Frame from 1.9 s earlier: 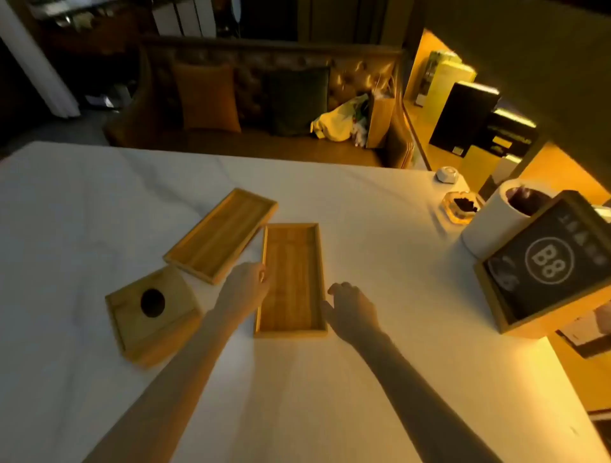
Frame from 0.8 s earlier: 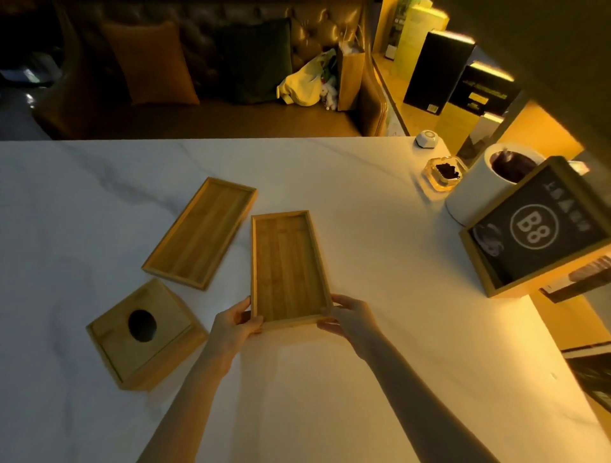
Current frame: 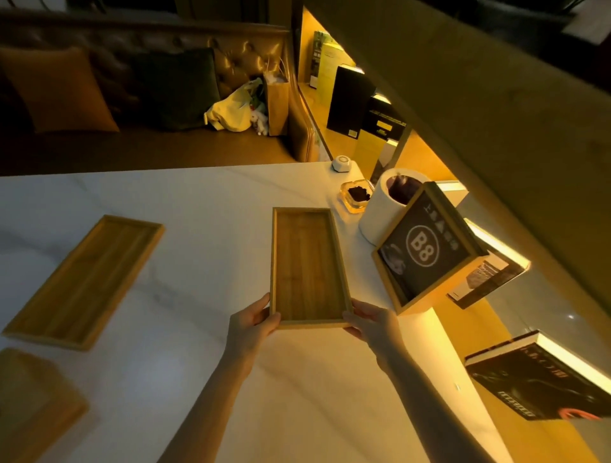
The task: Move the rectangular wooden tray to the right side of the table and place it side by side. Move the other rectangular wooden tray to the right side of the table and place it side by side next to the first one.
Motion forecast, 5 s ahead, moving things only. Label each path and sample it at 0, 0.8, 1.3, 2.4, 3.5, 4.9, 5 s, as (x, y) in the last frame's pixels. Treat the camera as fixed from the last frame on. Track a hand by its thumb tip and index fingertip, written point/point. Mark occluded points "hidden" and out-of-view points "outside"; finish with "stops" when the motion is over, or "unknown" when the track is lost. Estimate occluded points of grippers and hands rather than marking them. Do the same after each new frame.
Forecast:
rectangular wooden tray: (307, 265) (342, 257) (341, 260) (350, 261) (349, 267) stops
left hand: (279, 311)/(275, 293) (320, 295)/(314, 278) (319, 302)/(312, 285) (342, 322)/(327, 293) (344, 328)/(332, 296) (22, 299)/(23, 273) (16, 309)/(18, 283)
right hand: (345, 310)/(343, 302) (376, 298)/(375, 294) (380, 303)/(379, 301) (375, 324)/(386, 303) (373, 335)/(384, 312) (103, 321)/(120, 298) (93, 331)/(112, 301)

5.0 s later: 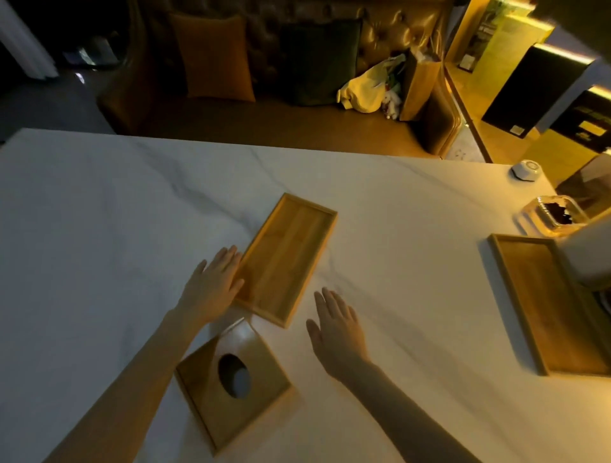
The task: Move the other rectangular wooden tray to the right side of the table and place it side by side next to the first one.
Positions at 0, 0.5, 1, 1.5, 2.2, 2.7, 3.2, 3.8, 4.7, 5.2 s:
rectangular wooden tray: (284, 258) (285, 257) (296, 248) (366, 240) (457, 280) (456, 290) (454, 289) (451, 291) (456, 291) (464, 294)
left hand: (241, 277)/(238, 251) (235, 278)/(240, 273) (251, 276)/(252, 263) (331, 286)/(328, 267) (449, 333)/(436, 314) (452, 337)/(439, 319) (450, 339)/(432, 320) (443, 342)/(428, 322) (470, 380)/(440, 336) (481, 386)/(452, 341)
right hand: (310, 317)/(318, 288) (284, 309)/(288, 290) (315, 298)/(316, 295) (413, 313)/(408, 298) (531, 357)/(516, 349) (526, 356)/(518, 357) (520, 354)/(512, 354) (519, 356)/(511, 352) (513, 384)/(502, 370) (527, 386)/(522, 368)

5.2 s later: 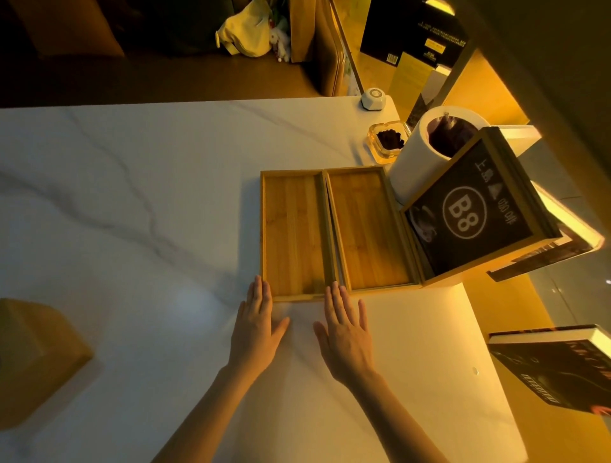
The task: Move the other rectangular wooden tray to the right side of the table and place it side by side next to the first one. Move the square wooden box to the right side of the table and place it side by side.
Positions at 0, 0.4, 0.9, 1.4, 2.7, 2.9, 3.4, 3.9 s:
square wooden box with oval hole: (33, 359) (33, 359) (33, 359) (33, 359) (33, 359) (23, 353) (21, 343) (122, 302)
left hand: (290, 318)/(267, 282) (296, 322)/(273, 285) (302, 334)/(283, 293) (317, 350)/(308, 306) outside outside outside (67, 331)/(37, 310)
right hand: (318, 310)/(333, 294) (325, 312)/(339, 293) (324, 318)/(340, 286) (331, 320)/(344, 285) (14, 404)/(48, 342) (2, 403)/(59, 343) (16, 371)/(69, 327) (124, 336)/(161, 300)

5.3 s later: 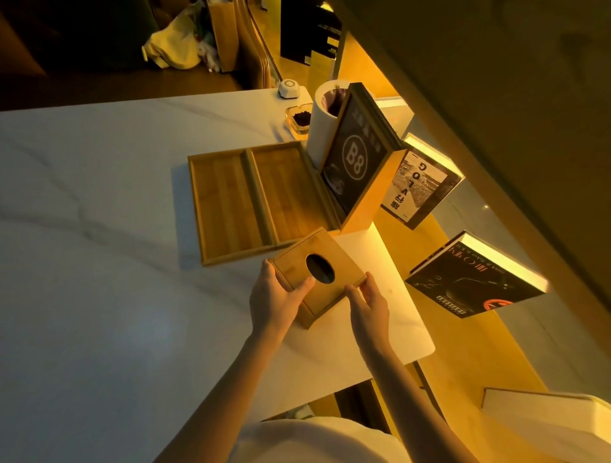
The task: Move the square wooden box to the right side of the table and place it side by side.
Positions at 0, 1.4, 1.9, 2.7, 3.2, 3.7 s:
square wooden box with oval hole: (319, 274) (322, 279) (323, 277) (353, 256) (370, 245) (372, 244)
left hand: (312, 275)/(269, 255) (306, 295)/(293, 245) (301, 310)/(287, 260) (341, 281)/(323, 235) (363, 267)/(343, 224) (366, 268)/(344, 225)
right hand: (346, 277)/(360, 266) (321, 305)/(354, 279) (303, 306)/(345, 278) (342, 281)/(376, 255) (363, 268)/(396, 243) (366, 269)/(395, 240)

